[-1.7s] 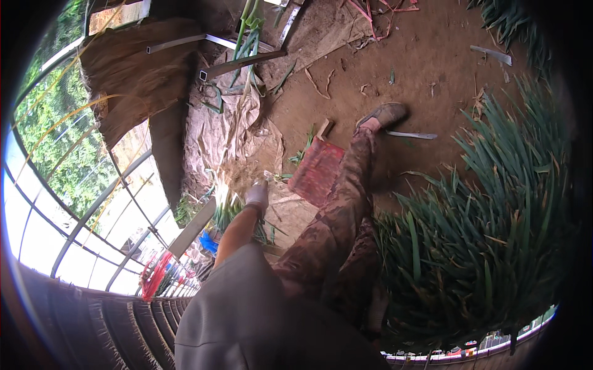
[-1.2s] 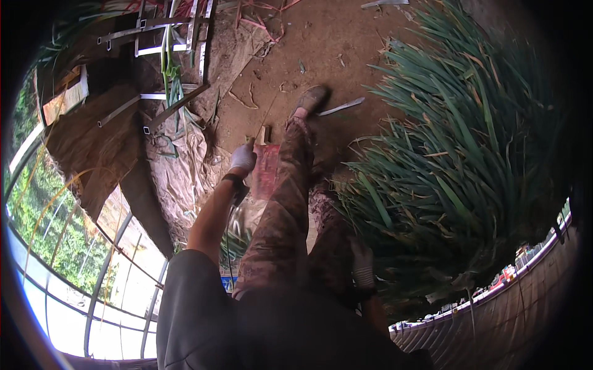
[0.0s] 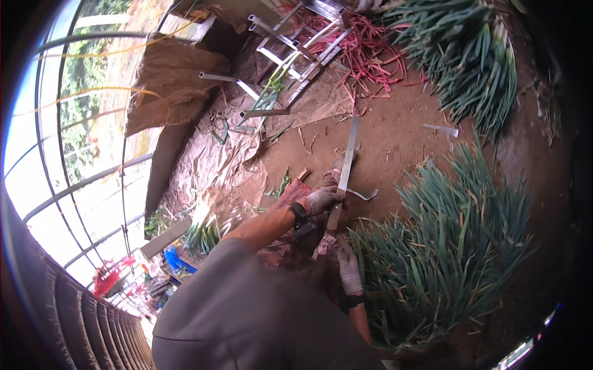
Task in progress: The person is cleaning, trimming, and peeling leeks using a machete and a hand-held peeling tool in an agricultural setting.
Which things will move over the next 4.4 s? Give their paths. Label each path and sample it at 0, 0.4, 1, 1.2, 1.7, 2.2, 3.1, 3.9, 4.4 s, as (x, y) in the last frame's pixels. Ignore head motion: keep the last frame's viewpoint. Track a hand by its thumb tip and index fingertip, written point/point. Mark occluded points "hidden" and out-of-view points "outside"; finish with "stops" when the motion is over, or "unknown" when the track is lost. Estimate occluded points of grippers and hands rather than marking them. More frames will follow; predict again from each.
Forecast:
long steel machete: (347, 166) (328, 137) (277, 169) (269, 163) (212, 143) (210, 123) (218, 153) (205, 163) (231, 158)
left hand: (345, 196)/(348, 198) (351, 191)/(352, 186) (287, 224)/(289, 225) (285, 230)/(290, 230) (292, 266)/(299, 264) (340, 260)/(349, 257) (333, 235)/(340, 233) (331, 221)/(338, 218) (304, 222)/(312, 220)
right hand: (340, 250)/(337, 245) (344, 219)/(355, 194) (329, 203)/(325, 185) (298, 187)/(301, 184) (222, 145)/(221, 138) (214, 127)/(215, 123) (221, 151)/(221, 150) (209, 156)/(206, 157) (235, 157)/(233, 155)

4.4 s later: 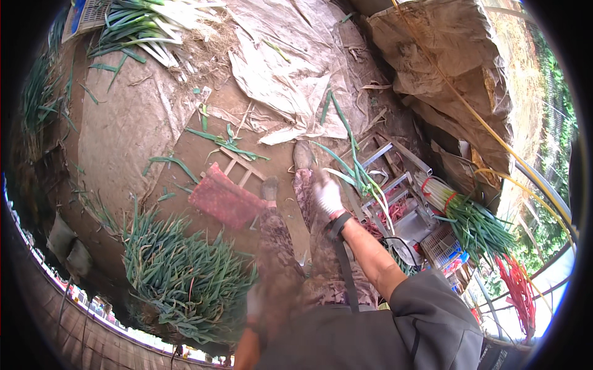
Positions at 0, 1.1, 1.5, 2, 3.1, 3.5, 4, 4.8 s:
long steel machete: (311, 157) (354, 147) (333, 179) (338, 164) (334, 181) (279, 204) (265, 178) (267, 215)
left hand: (265, 287)/(264, 284) (265, 285)/(265, 281) (266, 284)/(265, 281) (268, 282)/(268, 279) (262, 293)/(264, 291) (275, 292)/(277, 290) (282, 293)/(284, 290) (259, 298)/(260, 292)
right hand: (317, 182)/(316, 167) (355, 166)/(358, 155) (354, 200)/(351, 191) (344, 181)/(344, 170) (335, 193)/(338, 183) (303, 228)/(302, 216) (272, 191)/(271, 177) (294, 232)/(292, 225)

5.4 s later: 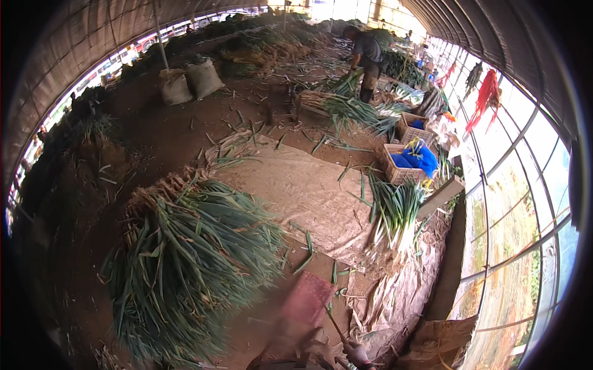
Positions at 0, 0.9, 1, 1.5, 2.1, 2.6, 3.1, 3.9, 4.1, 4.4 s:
long steel machete: (335, 326) (330, 328) (328, 335) (352, 345) hidden hidden hidden (312, 358) stops
wooden stool with red cushion: (308, 299) (308, 299) (308, 299) (308, 299) (308, 299) (308, 299) (308, 299) (295, 295) (295, 290) (334, 297)
left hand: outside/(189, 366) (327, 334)/(334, 326) (324, 337)/(328, 334) (315, 336)/(317, 332) (284, 326)/(281, 322) (255, 340)/(255, 333) (251, 343)/(249, 336) (252, 339)/(250, 334) (255, 339)/(252, 334) (257, 338)/(254, 333)
right hand: (344, 344)/(342, 345) (334, 337)/(335, 333) (332, 342)/(330, 338) (347, 349)/(348, 343) (337, 349)/(339, 348) (317, 359)/(322, 359) outside (300, 299)/(302, 300) (301, 295)/(301, 295) (340, 302)/(342, 304)

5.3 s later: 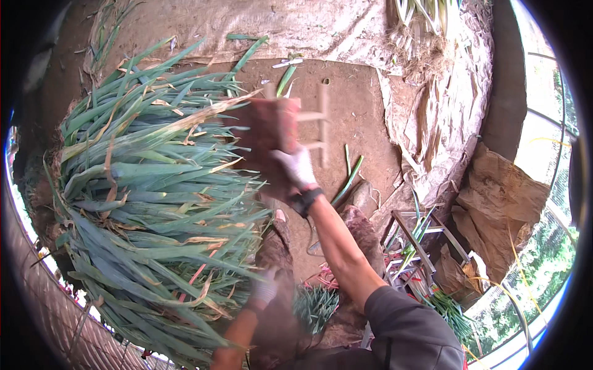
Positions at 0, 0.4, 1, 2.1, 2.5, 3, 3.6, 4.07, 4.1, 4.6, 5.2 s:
wooden stool with red cushion: (269, 143) (370, 155) (276, 157) (311, 148) (317, 155) (330, 158) stops
left hand: (282, 275)/(274, 271) (282, 275)/(274, 270) (283, 275)/(278, 271) (289, 275)/(282, 272) (292, 275)/(284, 271) (294, 274)/(289, 267) (326, 288)/(319, 281) (310, 268)/(307, 262) (311, 265)/(308, 259) (349, 250)/(342, 229) (356, 265)/(345, 255)
right hand: (269, 154)/(274, 147) (374, 157)/(376, 155) (292, 156)/(292, 154) (327, 150)/(328, 150) (346, 172)/(347, 169) (396, 257)/(393, 255) (408, 271)/(400, 269) (417, 309)/(410, 307) (417, 312)/(411, 309) (466, 322)/(463, 321) unknown

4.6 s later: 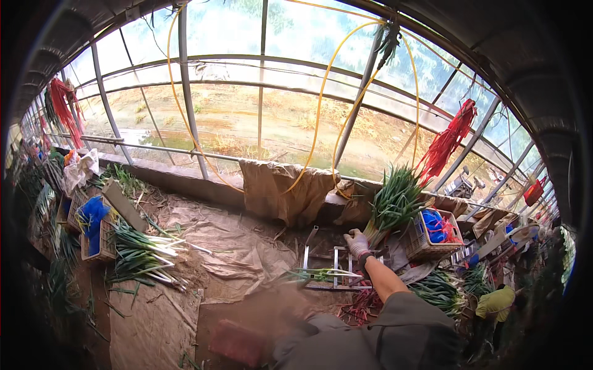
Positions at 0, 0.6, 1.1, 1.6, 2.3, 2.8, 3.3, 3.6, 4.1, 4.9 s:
air-nozzle peeling gun: (388, 43) (388, 43) hidden hidden outside (195, 349) (185, 357) hidden hidden hidden
yellow air hose: (352, 111) (352, 111) hidden hidden (310, 287) (302, 269) (301, 288) (314, 287) (193, 263) (220, 345)
left hand: (247, 358)/(244, 357) (255, 355)/(256, 357) (275, 344)/(277, 347) (272, 346)/(273, 347) outside (226, 347)/(219, 331) (190, 340)/(195, 335) (166, 348)/(172, 346) outside unknown
right hand: (345, 234)/(350, 232) (396, 61)/(406, 64) unknown

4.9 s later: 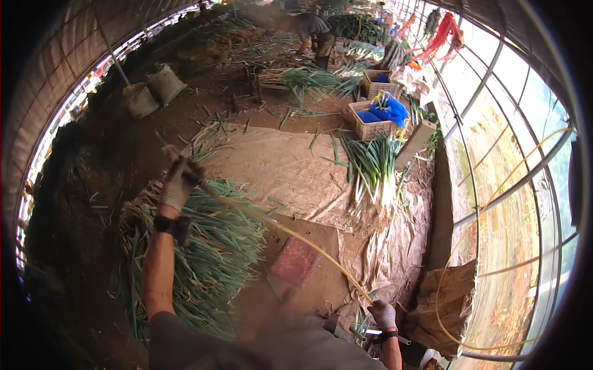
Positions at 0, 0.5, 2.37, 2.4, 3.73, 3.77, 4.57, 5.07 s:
air-nozzle peeling gun: (185, 168) (306, 249) (370, 222) (370, 221) (267, 153) (265, 153) (296, 144) (273, 142)
yellow air hose: (310, 245) (460, 336) (399, 270) (398, 271) hidden hidden hidden hidden
left hand: (188, 160)/(191, 163) (316, 251)/(319, 256) (278, 279)/(270, 291) (277, 277)/(270, 290) (245, 242)/(245, 252) (247, 244)/(246, 254) (252, 235)/(244, 246) (254, 222)/(248, 231)
right hand: (368, 308)/(374, 305) (310, 289)/(331, 254) (372, 228)/(374, 232) (372, 228)/(374, 231) (270, 161)/(276, 163) (268, 159)/(274, 161) (296, 151)/(301, 153) (273, 148)/(279, 151)

